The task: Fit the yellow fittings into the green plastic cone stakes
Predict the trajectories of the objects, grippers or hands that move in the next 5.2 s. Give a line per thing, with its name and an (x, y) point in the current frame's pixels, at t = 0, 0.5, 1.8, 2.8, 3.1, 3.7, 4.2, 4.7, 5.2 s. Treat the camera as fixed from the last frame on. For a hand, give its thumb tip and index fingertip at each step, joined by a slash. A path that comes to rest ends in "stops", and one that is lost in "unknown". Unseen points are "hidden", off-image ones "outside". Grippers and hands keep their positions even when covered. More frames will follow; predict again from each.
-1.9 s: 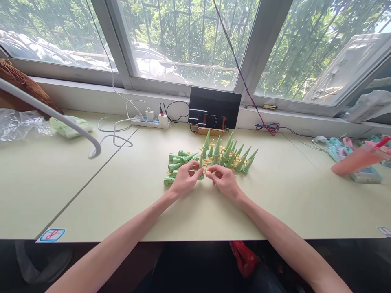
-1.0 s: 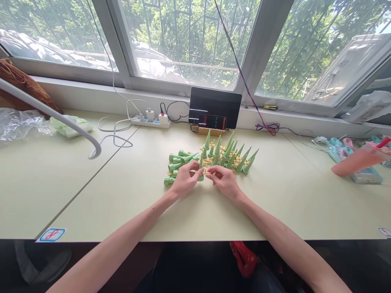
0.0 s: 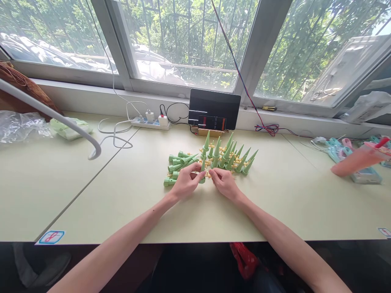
right hand: (210, 170)/(214, 183) (207, 175)/(208, 175) (209, 172)/(213, 185) (211, 169)/(214, 185) (207, 175)/(208, 175) (209, 172)/(212, 182) (207, 174)/(210, 176) (209, 173)/(214, 183) (208, 174)/(208, 175)

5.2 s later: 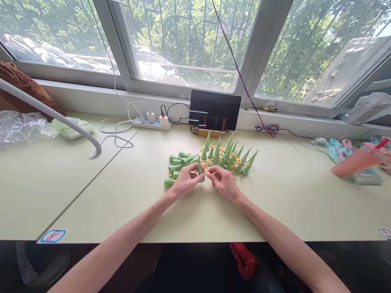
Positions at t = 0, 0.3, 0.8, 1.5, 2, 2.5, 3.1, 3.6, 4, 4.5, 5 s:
green plastic cone stake: (200, 170) (200, 171) (200, 172) (200, 173) (199, 173) (200, 174) (200, 175) stops
right hand: (208, 174)/(208, 175) (208, 174)/(209, 177) (208, 176)/(210, 179) (209, 175)/(210, 178) (210, 173)/(210, 179) (209, 173)/(208, 178) (210, 172)/(210, 177) (209, 174)/(211, 179) (209, 173)/(213, 181) stops

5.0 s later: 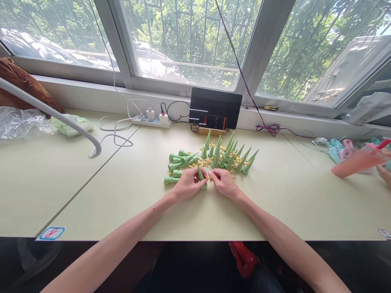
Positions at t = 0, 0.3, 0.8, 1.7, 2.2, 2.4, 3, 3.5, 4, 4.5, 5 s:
green plastic cone stake: (201, 177) (201, 177) (202, 176) (205, 174) (204, 172) (204, 172) (200, 169) (190, 142) (194, 145) (195, 147) (195, 150)
small yellow fitting: (208, 179) (208, 179) (208, 178) (210, 175) (209, 174) (209, 174) (199, 154) (192, 140) hidden hidden hidden
left hand: (209, 180)/(207, 179) (208, 180)/(208, 179) (207, 180)/(207, 179) (206, 180)/(203, 182) (206, 177)/(201, 179) (206, 176)/(201, 179) (203, 169)/(197, 174) (193, 141)/(191, 146) (197, 146)/(195, 150) (197, 149)/(194, 153) (189, 151)/(192, 152)

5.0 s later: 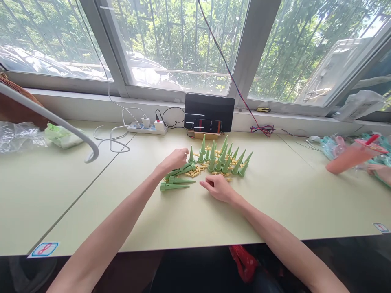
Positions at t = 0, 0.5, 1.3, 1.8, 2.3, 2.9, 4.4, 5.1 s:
green plastic cone stake: (185, 166) (185, 166) (185, 166) (184, 166) (183, 166) (183, 167) (186, 175) (190, 179)
left hand: (186, 156)/(189, 156) (181, 157)/(185, 159) (184, 156)/(183, 160) (192, 164)/(191, 170) (187, 167)/(188, 165) (184, 169)/(185, 166) (188, 157)/(195, 165) (195, 163)/(198, 169)
right hand: (202, 182)/(214, 187) (202, 182)/(213, 188) (201, 182)/(213, 188) (202, 182)/(213, 188) (202, 182)/(213, 188) (202, 182)/(214, 187) (203, 181)/(201, 178) (205, 178)/(205, 181)

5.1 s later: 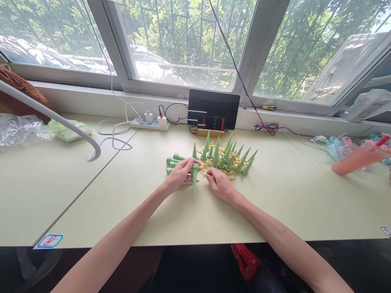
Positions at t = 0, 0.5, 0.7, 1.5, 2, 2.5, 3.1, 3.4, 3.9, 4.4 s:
left hand: (198, 159)/(201, 166) (200, 163)/(194, 168) (201, 164)/(194, 167) (203, 169)/(200, 171) (203, 169)/(202, 171) (202, 176)/(206, 168) (203, 170)/(204, 169) (205, 171)/(203, 173) stops

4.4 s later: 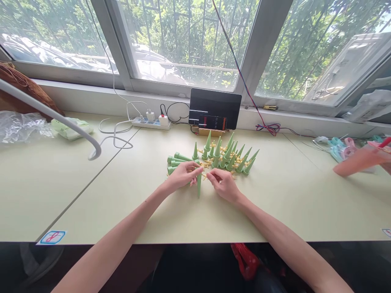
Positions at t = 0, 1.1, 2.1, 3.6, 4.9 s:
left hand: (205, 169)/(202, 174) (206, 170)/(203, 175) (207, 173)/(205, 167) (208, 171)/(208, 173) (210, 175)/(209, 168)
right hand: (208, 174)/(210, 182) (208, 175)/(209, 182) (209, 172)/(210, 170) (211, 176)/(214, 180) (211, 176)/(215, 182)

